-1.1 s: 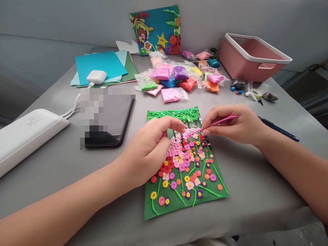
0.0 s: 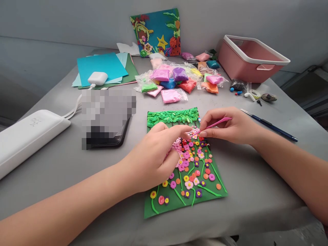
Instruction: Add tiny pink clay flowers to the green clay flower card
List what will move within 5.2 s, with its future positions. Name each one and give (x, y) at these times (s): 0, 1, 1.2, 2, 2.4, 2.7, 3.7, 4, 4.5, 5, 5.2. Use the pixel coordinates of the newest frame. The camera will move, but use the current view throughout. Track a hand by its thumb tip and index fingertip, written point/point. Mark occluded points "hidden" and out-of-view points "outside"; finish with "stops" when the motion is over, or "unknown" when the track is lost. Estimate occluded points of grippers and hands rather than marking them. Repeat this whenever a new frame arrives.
pink sculpting tool: (211, 126) (210, 126) (213, 125) (212, 126) (214, 125) (213, 125) (222, 109) (214, 130) (225, 128) (237, 148) (237, 147)
small lump of pink clay: hidden hidden hidden hidden hidden hidden hidden (155, 124) (167, 124) (194, 148) (193, 152)
left hand: (173, 147)/(190, 131) (173, 147)/(192, 133) (173, 147)/(192, 133) (173, 147)/(190, 130) (173, 146)/(191, 132) (173, 146)/(191, 133) (170, 138)/(187, 127) (170, 121)/(174, 115) (174, 126)/(176, 119) (195, 148)/(194, 127) (200, 157)/(197, 129)
right hand: (199, 136)/(202, 133) (199, 138)/(203, 134) (199, 136)/(204, 133) (199, 137)/(205, 133) (199, 138)/(205, 133) (198, 138)/(205, 133) (217, 107)/(205, 118) (204, 142)/(193, 145) (241, 128)/(200, 121) (202, 149)/(191, 146) (200, 156)/(196, 153)

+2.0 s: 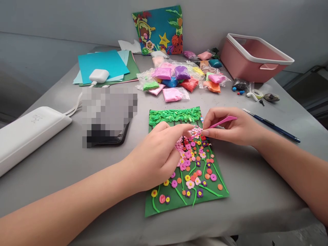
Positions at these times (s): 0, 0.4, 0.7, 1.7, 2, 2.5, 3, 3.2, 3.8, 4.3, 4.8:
pink sculpting tool: (215, 125) (217, 124) (216, 125) (226, 108) (217, 130) (230, 127) (242, 148) (243, 147) (241, 148) (254, 132) (252, 121)
small lump of pink clay: hidden hidden hidden hidden (158, 123) (170, 123) (197, 147) (197, 151) (192, 148) hidden hidden
left hand: (175, 146)/(192, 129) (175, 145)/(193, 132) (175, 145)/(193, 132) (172, 137)/(190, 126) (173, 120)/(177, 113) (176, 125)/(179, 118) (198, 148)/(197, 126) (204, 157)/(201, 128) (202, 156)/(196, 130) (195, 135)/(201, 134) (200, 128)/(201, 134)
right hand: (201, 136)/(207, 132) (201, 137)/(207, 132) (201, 138)/(208, 133) (222, 106)/(208, 117) (207, 142)/(195, 144) (247, 128)/(204, 120) (205, 148)/(195, 145) (204, 155)/(199, 153) (203, 152)/(197, 153) (229, 120)/(222, 123) (220, 115)/(216, 122)

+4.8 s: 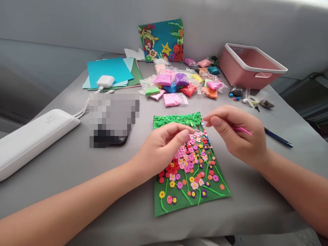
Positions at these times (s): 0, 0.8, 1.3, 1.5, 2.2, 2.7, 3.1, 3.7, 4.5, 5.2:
pink sculpting tool: (236, 128) (262, 118) (233, 130) (239, 132) (239, 146) (233, 138) (233, 134) (239, 156) (243, 136) (253, 135)
tiny pink clay petals: hidden hidden hidden hidden hidden hidden (194, 138) (175, 113) (180, 118) (172, 110)
left hand: (194, 132)/(195, 137) (180, 115)/(192, 114) (189, 130)/(200, 125) (189, 143)/(204, 130) (192, 152)/(200, 157) (183, 155)/(175, 163) (184, 151)/(198, 155) (208, 149)/(191, 112) (206, 143)/(197, 129) (195, 126)/(189, 112)
right hand: (210, 121)/(206, 128) (216, 106)/(222, 113) (204, 124)/(206, 128) (208, 124)/(209, 130) (201, 143)/(198, 141) (196, 147)/(193, 142) (195, 148)/(199, 129) (197, 148)/(192, 141) (209, 125)/(210, 130) (210, 128)/(216, 136)

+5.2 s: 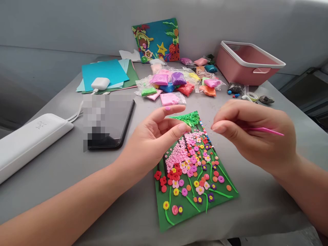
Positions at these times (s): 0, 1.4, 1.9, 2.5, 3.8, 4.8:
green clay flower card: (186, 164) (187, 166) (187, 165) (184, 167) (166, 175) (166, 177)
pink sculpting tool: (257, 130) (217, 121) (216, 120) (221, 118) (229, 127) (220, 142)
small lump of pink clay: hidden (156, 114) (158, 116) (160, 119) hidden (170, 127)
tiny pink clay petals: (168, 108) (153, 103) (155, 104) (161, 106) (169, 110) (175, 116)
left hand: (193, 124)/(186, 109) (164, 110)/(167, 107) (163, 109)/(168, 109) (172, 116)/(174, 114) (173, 117)/(180, 119) (181, 126)/(182, 124)
right hand: (209, 125)/(216, 133) (202, 115)/(200, 118) (203, 114)/(203, 119) (203, 112)/(203, 118) (203, 120)/(193, 119) (222, 137)/(198, 134)

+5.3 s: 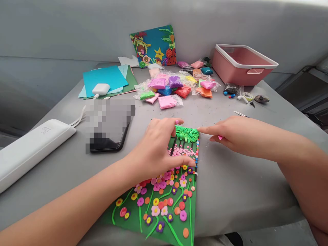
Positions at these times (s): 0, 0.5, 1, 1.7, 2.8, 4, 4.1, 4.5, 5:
green clay flower card: (163, 176) (163, 176) (163, 176) (163, 176) (180, 160) stops
pink sculpting tool: (220, 138) (220, 141) (225, 132) hidden (224, 129) (241, 142) (241, 141) (250, 143) (238, 142)
small lump of pink clay: hidden hidden hidden (152, 105) hidden (181, 140) (181, 140) (186, 148) (187, 152)
tiny pink clay petals: (177, 122) (182, 127) (181, 128) hidden (167, 114) (181, 126) (181, 127) (190, 136) (191, 140)
left hand: (196, 162)/(183, 125) (196, 177)/(186, 128) (196, 177)/(186, 128) (152, 110)/(153, 116) (175, 121)/(180, 120) (192, 139)/(197, 128) (192, 141)/(197, 130) (195, 149)/(206, 141) (193, 155)/(196, 163)
right hand: (217, 136)/(198, 135) (216, 139)/(198, 135) (213, 134)/(204, 128) (211, 123)/(213, 129) (201, 122)/(196, 123) (198, 135)/(194, 142) (200, 137)/(194, 143) (204, 137)/(192, 141) (198, 142)/(189, 141)

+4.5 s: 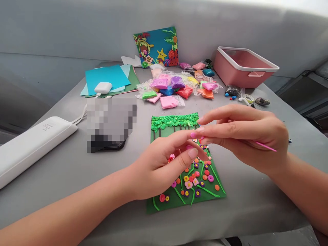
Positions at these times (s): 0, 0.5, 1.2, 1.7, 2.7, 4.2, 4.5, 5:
pink sculpting tool: (255, 143) (244, 142) (240, 147) (245, 153) (241, 138) (238, 125) (237, 133) (247, 134)
small lump of pink clay: (190, 148) (190, 151) (191, 141) (193, 143) hidden hidden hidden hidden
tiny pink clay petals: (194, 135) (196, 140) (177, 113) (175, 109) (176, 116) (177, 116) (179, 120) (182, 123)
left hand: (200, 149)/(210, 141) (197, 155)/(199, 162) (201, 144)/(194, 114) (203, 147)/(189, 106) (201, 136)/(192, 115) (201, 138)/(191, 117) (205, 146)/(194, 125) (203, 157)/(197, 124)
right hand: (209, 137)/(197, 140) (203, 141)/(194, 141) (200, 144)/(193, 139) (202, 146)/(199, 154) (200, 138)/(208, 139) (212, 115)/(211, 132) (201, 132)/(199, 134) (201, 140)/(205, 142)

